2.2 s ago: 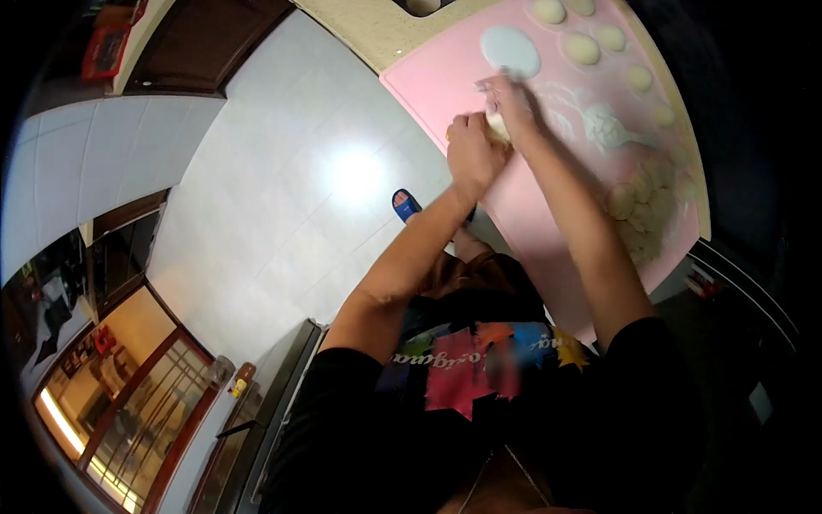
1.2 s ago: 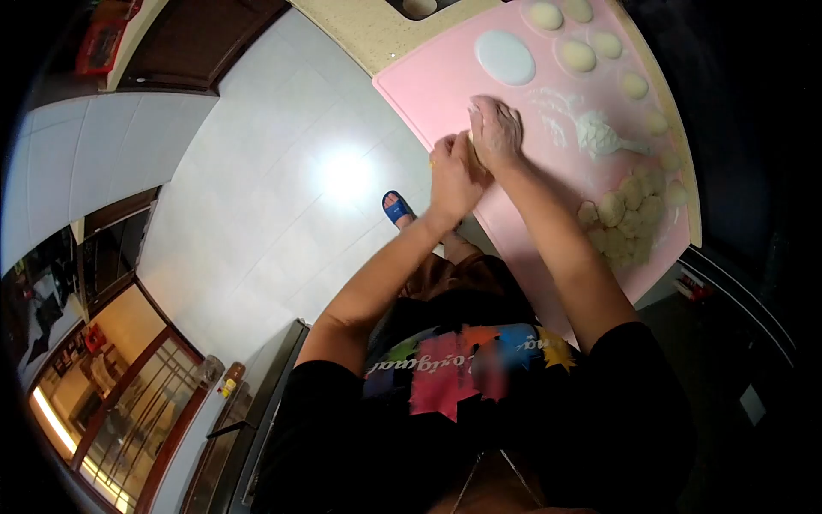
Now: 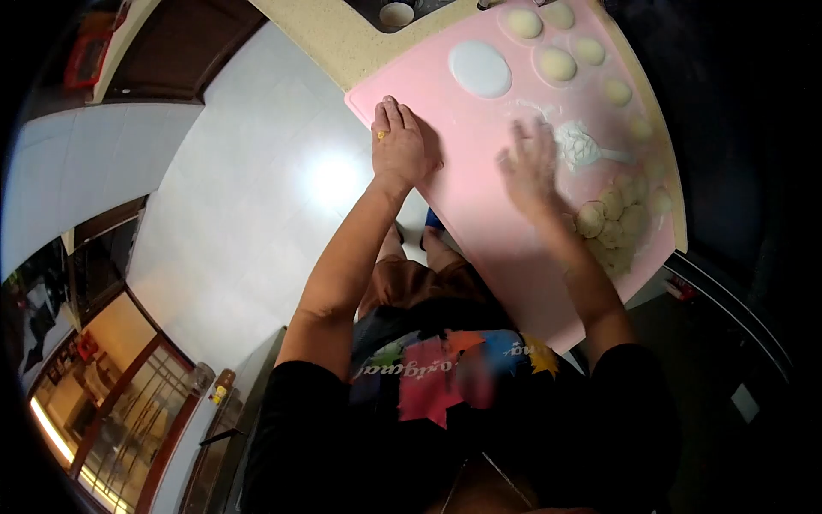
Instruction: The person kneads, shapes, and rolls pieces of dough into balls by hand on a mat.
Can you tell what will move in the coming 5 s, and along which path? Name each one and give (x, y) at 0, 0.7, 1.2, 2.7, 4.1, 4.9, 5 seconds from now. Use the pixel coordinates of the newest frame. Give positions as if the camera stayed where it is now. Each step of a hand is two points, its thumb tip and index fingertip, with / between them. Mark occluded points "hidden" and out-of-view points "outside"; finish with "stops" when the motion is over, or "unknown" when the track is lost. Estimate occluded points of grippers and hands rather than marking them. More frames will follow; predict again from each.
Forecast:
left hand: (432, 162)/(398, 104) (434, 163)/(402, 106) (439, 163)/(407, 108) (413, 157)/(396, 135) (439, 172)/(429, 136) (448, 178)/(434, 140) (448, 157)/(441, 125)
right hand: (499, 145)/(518, 115) (458, 90)/(464, 57) (471, 101)/(478, 69) (456, 167)/(465, 133) unknown

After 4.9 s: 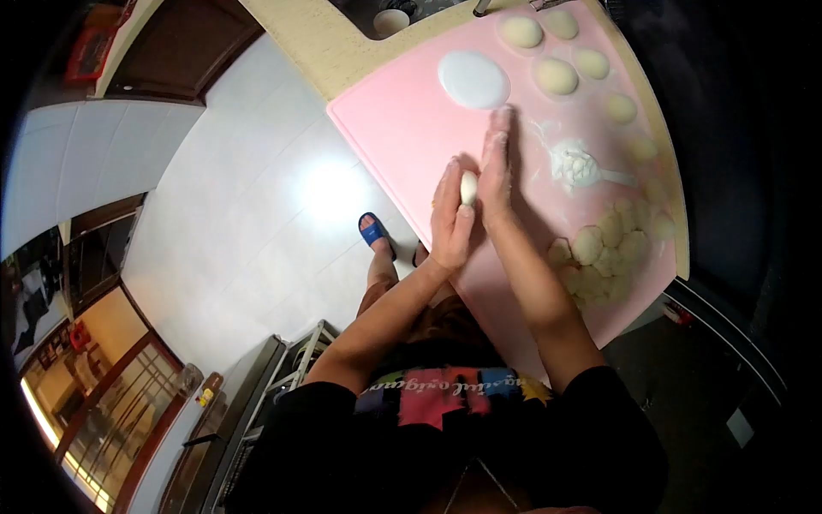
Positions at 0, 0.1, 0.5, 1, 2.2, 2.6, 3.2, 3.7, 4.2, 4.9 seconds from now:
smooth dough ball: (469, 188) (469, 185) (477, 180) (469, 183) (503, 175) (496, 172) (473, 197) (442, 256) (521, 291) (652, 245)
left hand: (462, 197)/(449, 157) (463, 175)/(458, 142) (473, 181)/(467, 147) (462, 165)/(454, 133) (507, 196)/(507, 161) (448, 200)/(438, 167) (438, 211)/(424, 198) (435, 240)/(452, 242) (528, 281)/(532, 285) (655, 260)/(652, 262)

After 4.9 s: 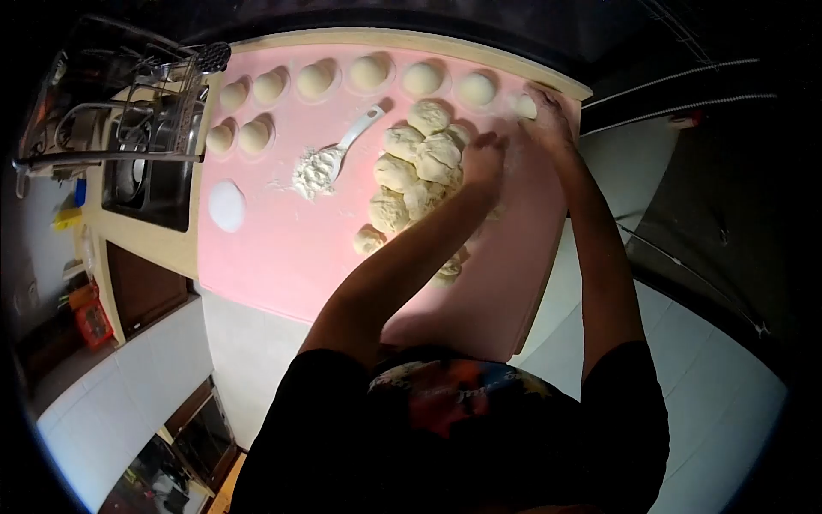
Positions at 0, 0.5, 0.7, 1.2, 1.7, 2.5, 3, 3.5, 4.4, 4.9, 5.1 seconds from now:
rough dough lump: (389, 211) (389, 211) (389, 211) (389, 211) (389, 211) (358, 236) (298, 270) (306, 255) (293, 268) stops
small dough piece: (369, 240) (369, 240) (370, 237) (375, 228) (302, 244) (297, 244) (292, 279) hidden hidden hidden hidden
left hand: (499, 135)/(504, 137) (416, 213)/(419, 203) (370, 231)/(370, 220) (397, 239)/(367, 200) (317, 256)/(310, 239) (300, 254)/(284, 233) (300, 280)/(275, 261) (315, 270)/(298, 252) (362, 344)/(355, 319) (340, 315)/(337, 310) (351, 305)/(351, 285)
right hand: (521, 114)/(524, 86) (516, 103)/(528, 74) (454, 113)/(456, 88) (380, 199)/(365, 183) (355, 148)/(343, 131) (343, 237)/(344, 219) (290, 270)/(298, 251) (352, 221)/(359, 202) (343, 336)/(351, 321) (392, 270)/(390, 254) (403, 254)/(402, 238)

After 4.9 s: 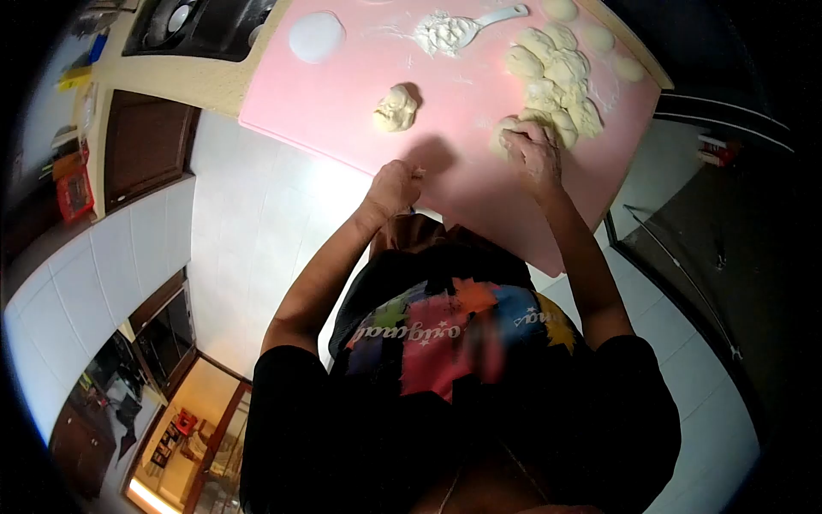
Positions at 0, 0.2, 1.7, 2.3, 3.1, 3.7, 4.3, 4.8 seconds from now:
rough dough lump: (396, 108) (396, 108) (382, 115) (376, 103) (340, 125) (373, 123) (371, 119) (386, 108)
left hand: (421, 179)/(415, 174) (457, 163)/(452, 146) (396, 121)/(368, 105) (389, 126)/(362, 97) (343, 147)/(330, 137) (389, 138)/(362, 113) (384, 136)/(365, 106) (402, 130)/(375, 98)
right hand: (506, 142)/(507, 127) (512, 134)/(515, 119) (378, 80)/(381, 80) (366, 46)/(369, 30) (363, 92)/(355, 63) (366, 80)/(367, 63) (377, 85)/(384, 73) (379, 77)/(385, 73)

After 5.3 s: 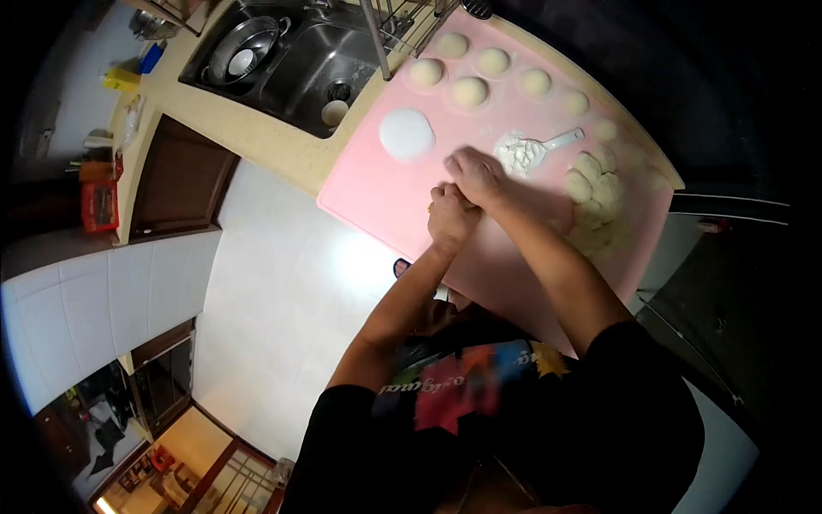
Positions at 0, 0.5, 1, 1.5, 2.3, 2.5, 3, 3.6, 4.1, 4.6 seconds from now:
rough dough lump: (467, 202) (472, 211) (467, 227) (476, 237) (459, 222) (457, 198) (452, 220) (444, 239) (458, 218) (453, 202)
left hand: (481, 210)/(460, 195) (478, 223)/(462, 199) (477, 242)/(462, 213) (482, 240)/(466, 216) (468, 239)/(450, 213) (457, 210)/(443, 187) (453, 235)/(439, 218) (449, 249)/(432, 227) (453, 226)/(438, 210) (458, 219)/(436, 204)
right hand: (449, 169)/(451, 164) (455, 170)/(462, 166) (471, 187)/(474, 177) (476, 192)/(483, 188) (459, 194)/(461, 183) (443, 168)/(445, 160) (451, 182)/(454, 171) (431, 212)/(429, 196) (446, 167)/(440, 169) (417, 165)/(424, 165)

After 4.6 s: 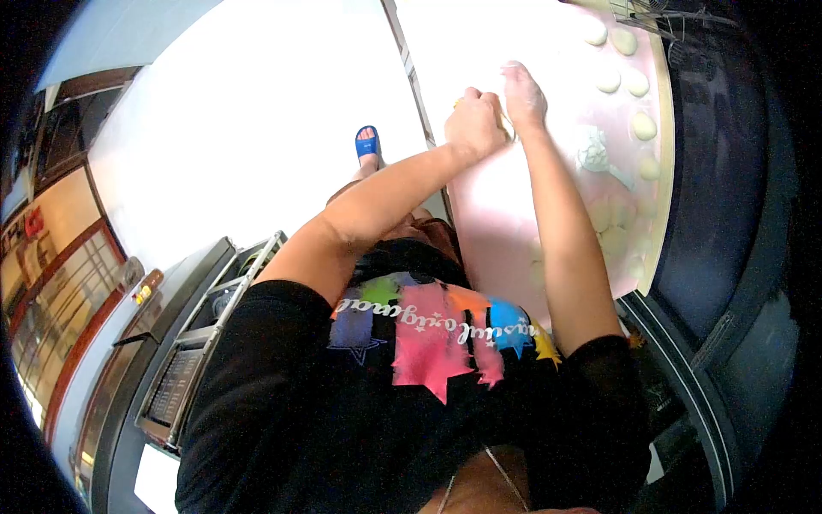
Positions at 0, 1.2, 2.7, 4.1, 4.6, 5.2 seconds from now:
left hand: (501, 140)/(490, 110) (497, 133)/(492, 102) (502, 123)/(500, 103) (504, 132)/(507, 107) (510, 125)/(505, 93) (507, 141)/(504, 107)
right hand: (510, 66)/(508, 71) (512, 87)/(526, 78) (516, 72)/(516, 71) (535, 81)/(527, 83) (519, 76)/(527, 73) (554, 165)/(563, 156)

